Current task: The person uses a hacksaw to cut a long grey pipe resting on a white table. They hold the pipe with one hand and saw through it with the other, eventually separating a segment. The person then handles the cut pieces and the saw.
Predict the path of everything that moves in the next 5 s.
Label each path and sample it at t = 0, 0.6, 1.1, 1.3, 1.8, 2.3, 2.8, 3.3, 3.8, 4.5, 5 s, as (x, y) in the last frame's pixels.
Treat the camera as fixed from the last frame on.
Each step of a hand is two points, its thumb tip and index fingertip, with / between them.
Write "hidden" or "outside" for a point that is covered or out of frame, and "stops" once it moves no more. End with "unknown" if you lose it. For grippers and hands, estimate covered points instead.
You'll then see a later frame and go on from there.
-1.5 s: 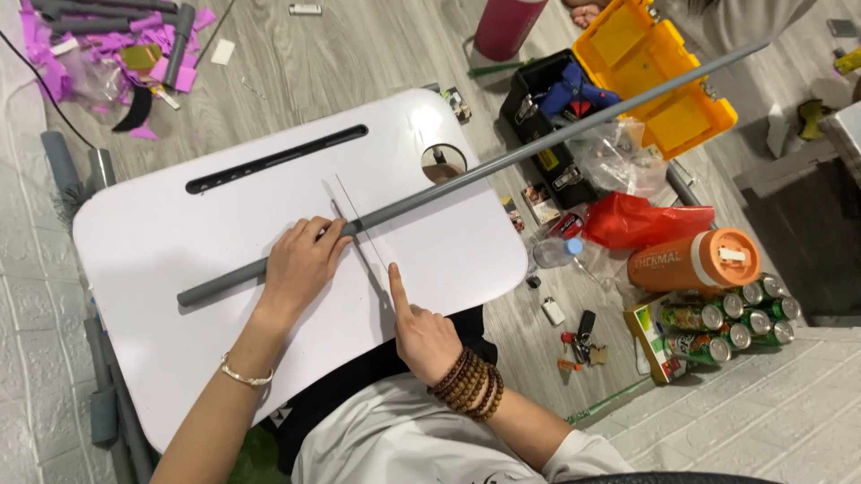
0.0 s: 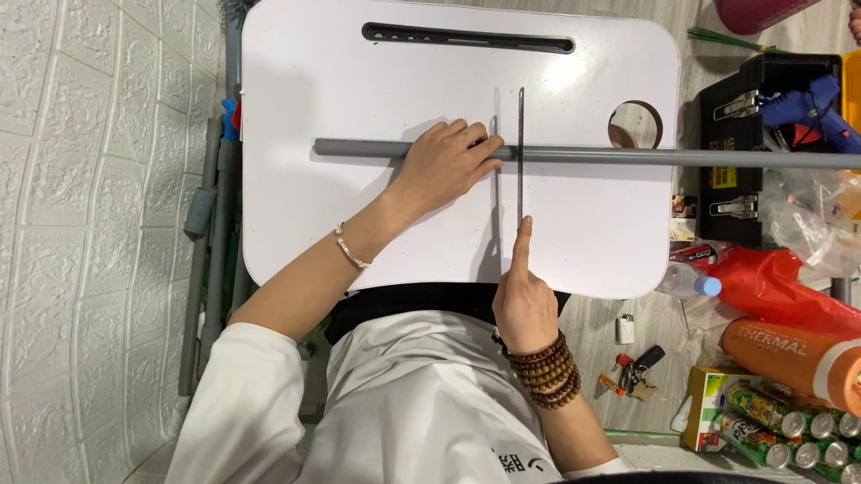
long grey pipe: (662, 157) (658, 158) (681, 161) (659, 157) (650, 164) (656, 169) (655, 160) (643, 161) (629, 160) stops
hacksaw blade: (521, 168) (512, 170) (526, 173) (506, 178) (513, 164) (510, 155) (513, 145) (517, 138) (516, 138) (518, 130) (518, 129)
left hand: (500, 161)/(499, 142) (499, 161)/(495, 143) (510, 162)/(506, 143) (495, 163)/(493, 145) stops
right hand: (516, 279)/(530, 221) (508, 281)/(521, 224) (515, 289)/(535, 227) (506, 293)/(517, 231) (511, 270)/(519, 209) (507, 260)/(516, 198) (510, 259)/(527, 198) (519, 256)/(525, 193) (515, 242)/(526, 189) (520, 233)/(530, 182) (521, 242)/(525, 181)

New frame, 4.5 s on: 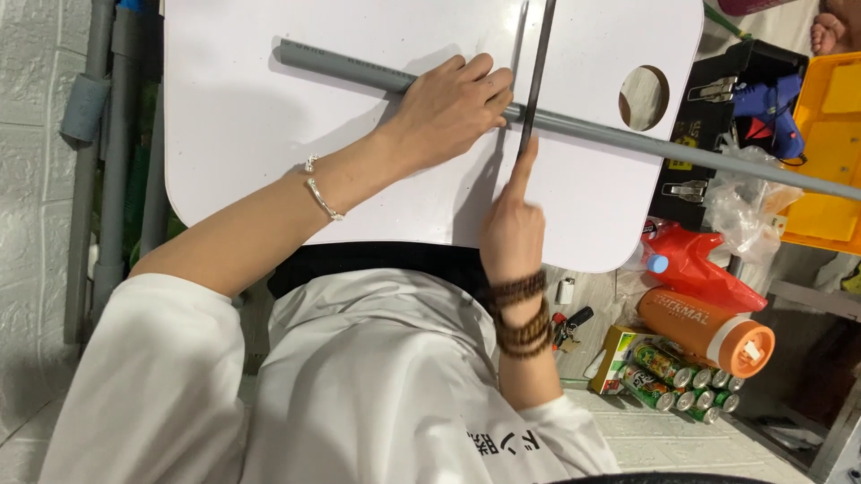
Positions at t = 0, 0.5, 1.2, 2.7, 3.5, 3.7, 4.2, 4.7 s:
hacksaw blade: (537, 78) (538, 77) (528, 105) (550, 143) (559, 145) (564, 139) stops
left hand: (502, 122)/(493, 98) (500, 119)/(497, 93) (502, 114)/(492, 90) (527, 128)/(510, 109) (536, 128)/(526, 101) stops
right hand: (514, 198)/(540, 144) (513, 208)/(534, 142) (506, 224)/(525, 171) (531, 243)/(526, 239) (537, 237)/(536, 253) (537, 233)/(532, 249) (537, 229)/(533, 240) (528, 230)/(526, 251)

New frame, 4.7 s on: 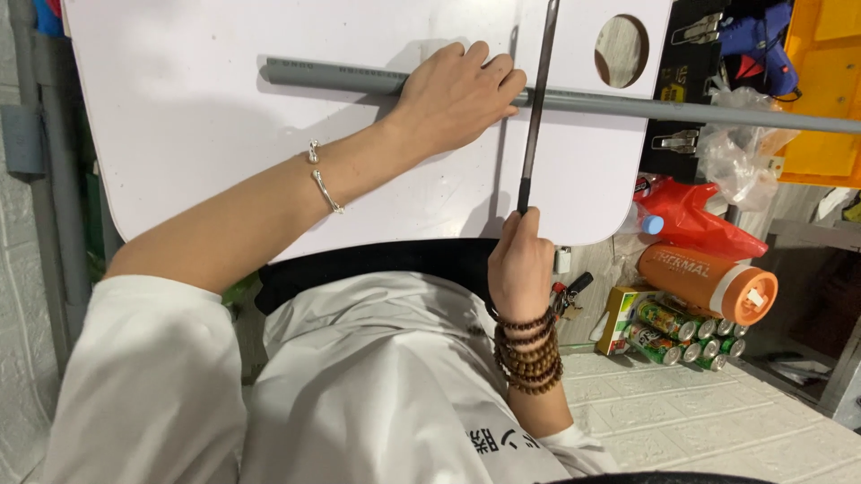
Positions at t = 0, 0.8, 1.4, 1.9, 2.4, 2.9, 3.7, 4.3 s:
hacksaw blade: (538, 105) (542, 65) (540, 65) (530, 117) (532, 124) (544, 51) (530, 113) (530, 110)
right hand: (513, 214)/(513, 236) (523, 179)/(520, 205) (525, 171)/(521, 198) (512, 214)/(510, 239) (509, 223)/(504, 231) (531, 168)/(525, 185) (513, 214)/(516, 241) (513, 212)/(511, 237)

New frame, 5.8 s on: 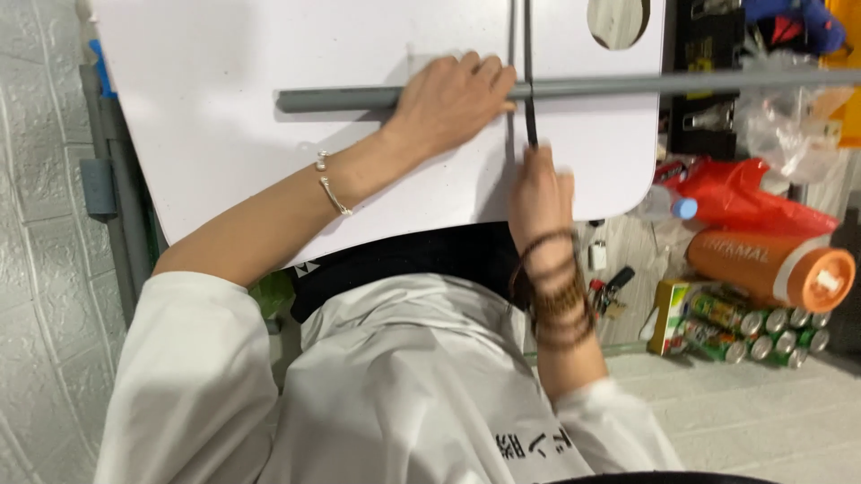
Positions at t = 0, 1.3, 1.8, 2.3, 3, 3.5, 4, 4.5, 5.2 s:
long grey pipe: (643, 83) (646, 56) (642, 62) (639, 61) (638, 61) (640, 66) (640, 58) (643, 77) (644, 88)
hacksaw blade: (527, 56) (525, 114) (535, 161) (531, 25) (528, 20) (527, 35) (521, 36) (522, 62) (522, 67)
left hand: (516, 108)/(490, 77) (506, 70)/(484, 40) (505, 76)/(480, 46) (503, 74)/(480, 49) (506, 71)/(480, 51) (504, 79)/(478, 56) (507, 73)/(477, 52) (503, 86)/(478, 60) (515, 99)/(480, 73)
right hand: (540, 166)/(529, 153) (527, 215)/(524, 231) (550, 274)/(544, 286) (530, 149)/(533, 163) (522, 148)/(525, 167) (520, 152)/(519, 175) (518, 144)/(517, 172) (519, 165)/(526, 193) (514, 172)/(520, 205)

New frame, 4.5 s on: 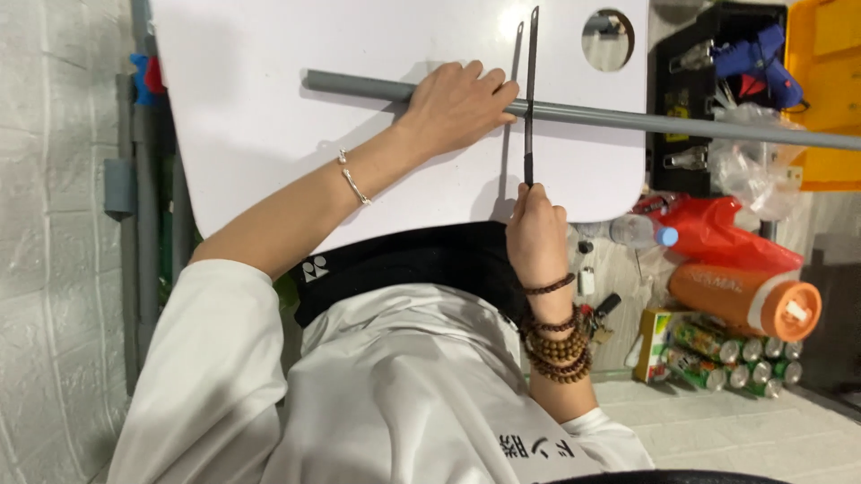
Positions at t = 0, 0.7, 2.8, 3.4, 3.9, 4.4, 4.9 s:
long grey pipe: (632, 121) (633, 131) (626, 126) (629, 115) (631, 121) (629, 130) (625, 148)
hacksaw blade: (530, 101) (530, 105) (575, 138) (624, 127) (541, 103) (535, 93) (541, 75)
left hand: (512, 120)/(491, 96) (521, 133)/(491, 108) (521, 123)/(503, 101) (513, 118)/(490, 104) (519, 127)/(494, 118) (522, 136)/(502, 121) (521, 144)/(508, 121)
right hand: (523, 189)/(528, 215) (518, 194)/(522, 225) (569, 228)/(559, 243) (601, 229)/(545, 245) (548, 205)/(542, 196) (533, 194)/(531, 186) (527, 179)/(521, 186)

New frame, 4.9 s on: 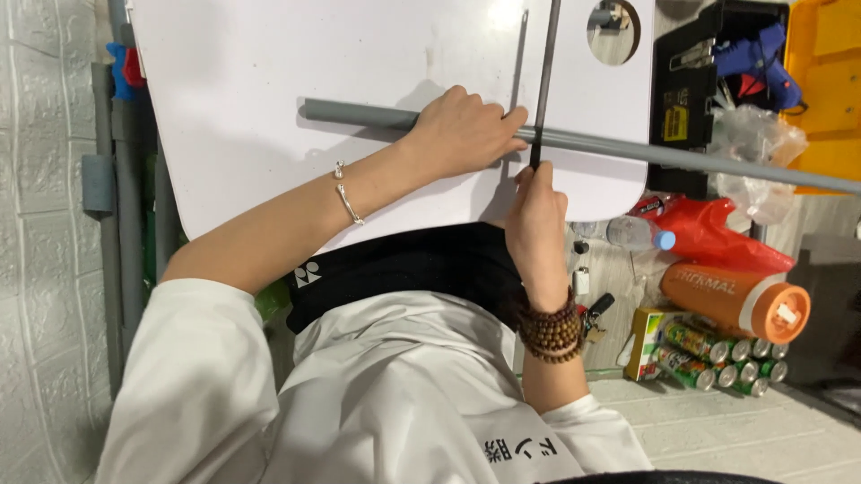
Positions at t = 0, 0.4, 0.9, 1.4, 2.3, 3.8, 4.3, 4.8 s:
hacksaw blade: (546, 74) (534, 98) (532, 103) (530, 129) (528, 123) (516, 133) (517, 93) (522, 123)
left hand: (524, 146)/(510, 121) (514, 134)/(487, 113) (515, 134)/(486, 112) (516, 137)/(489, 112) (516, 134)/(491, 108) (508, 121)/(490, 102) (508, 128)/(490, 110) (512, 113)/(494, 96)
right hand: (530, 183)/(523, 190) (521, 203)/(515, 226) (521, 203)/(515, 227) (521, 213)/(517, 237) (521, 204)/(518, 229) (507, 207)/(508, 211) (504, 172)/(500, 184) (511, 214)/(511, 221)

